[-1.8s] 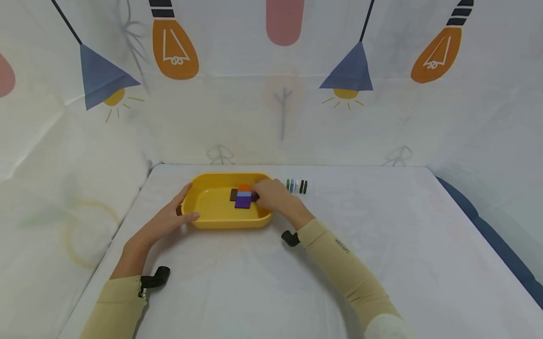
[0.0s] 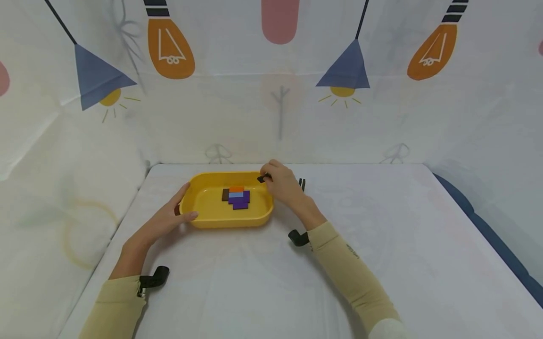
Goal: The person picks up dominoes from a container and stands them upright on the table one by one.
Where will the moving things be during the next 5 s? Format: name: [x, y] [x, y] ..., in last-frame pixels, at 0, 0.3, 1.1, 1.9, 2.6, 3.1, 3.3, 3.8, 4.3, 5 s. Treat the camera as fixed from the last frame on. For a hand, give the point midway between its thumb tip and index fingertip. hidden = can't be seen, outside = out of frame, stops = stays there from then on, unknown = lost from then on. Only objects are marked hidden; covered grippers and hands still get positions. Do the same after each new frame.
black domino: [262, 179] [269, 176] [284, 172] [302, 171] [309, 175] [310, 179] [309, 180] [307, 184] stops
right hand: [263, 177] [271, 176] [287, 171] [303, 168] [312, 170] [312, 174] [313, 176] [309, 180] [308, 181] [312, 176]

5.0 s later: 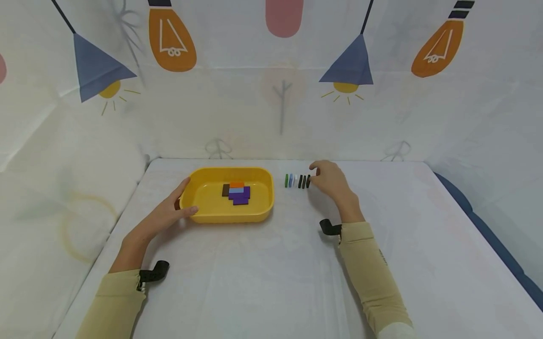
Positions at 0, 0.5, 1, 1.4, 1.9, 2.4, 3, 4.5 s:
right hand: [313, 174] [309, 167] [293, 166] [279, 168] [262, 178] [254, 186] [240, 198] [243, 209]

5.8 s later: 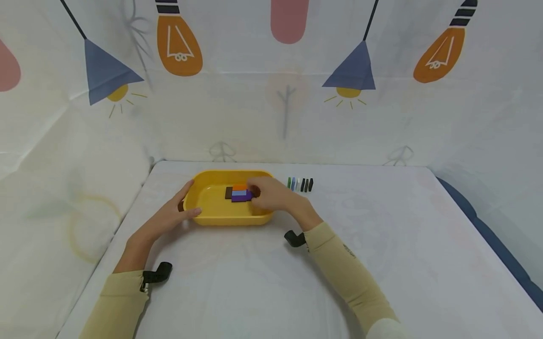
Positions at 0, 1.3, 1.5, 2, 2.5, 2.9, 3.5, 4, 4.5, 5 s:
purple domino: [255, 192] [275, 183] [280, 181] [295, 175] [307, 172] [313, 173] [319, 177] [317, 181] stops
right hand: [253, 200] [273, 187] [278, 185] [294, 178] [308, 175] [315, 175] [321, 177] [319, 182] stops

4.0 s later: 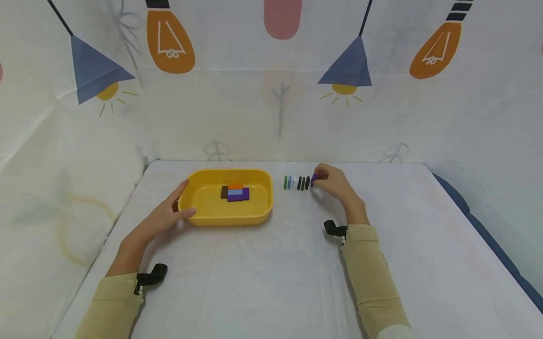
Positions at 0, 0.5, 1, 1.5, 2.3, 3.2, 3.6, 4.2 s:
right hand: [316, 180] [314, 182] [315, 183] [314, 183] [311, 169] [286, 167] [278, 168] [258, 175]

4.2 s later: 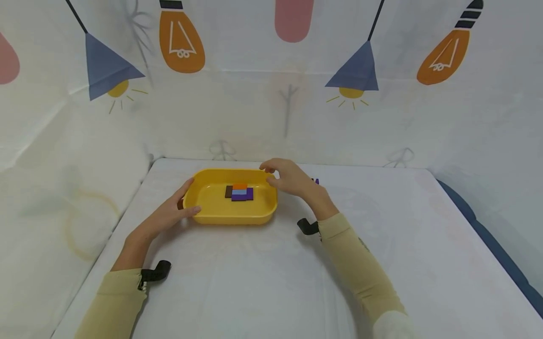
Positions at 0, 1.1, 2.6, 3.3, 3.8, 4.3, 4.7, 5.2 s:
right hand: [264, 175] [241, 193] [241, 204] [240, 207] [242, 208] [241, 209] [244, 208] [245, 199]

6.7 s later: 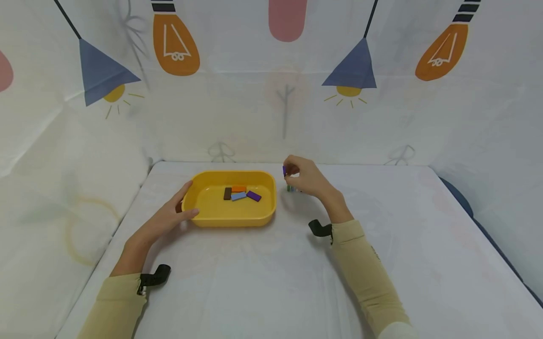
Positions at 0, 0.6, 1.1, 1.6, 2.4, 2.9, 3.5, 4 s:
purple domino: [285, 171] [298, 173] [307, 172] [316, 170] [323, 176] [321, 182] stops
right hand: [285, 175] [299, 176] [308, 175] [317, 174] [324, 179] [323, 184] stops

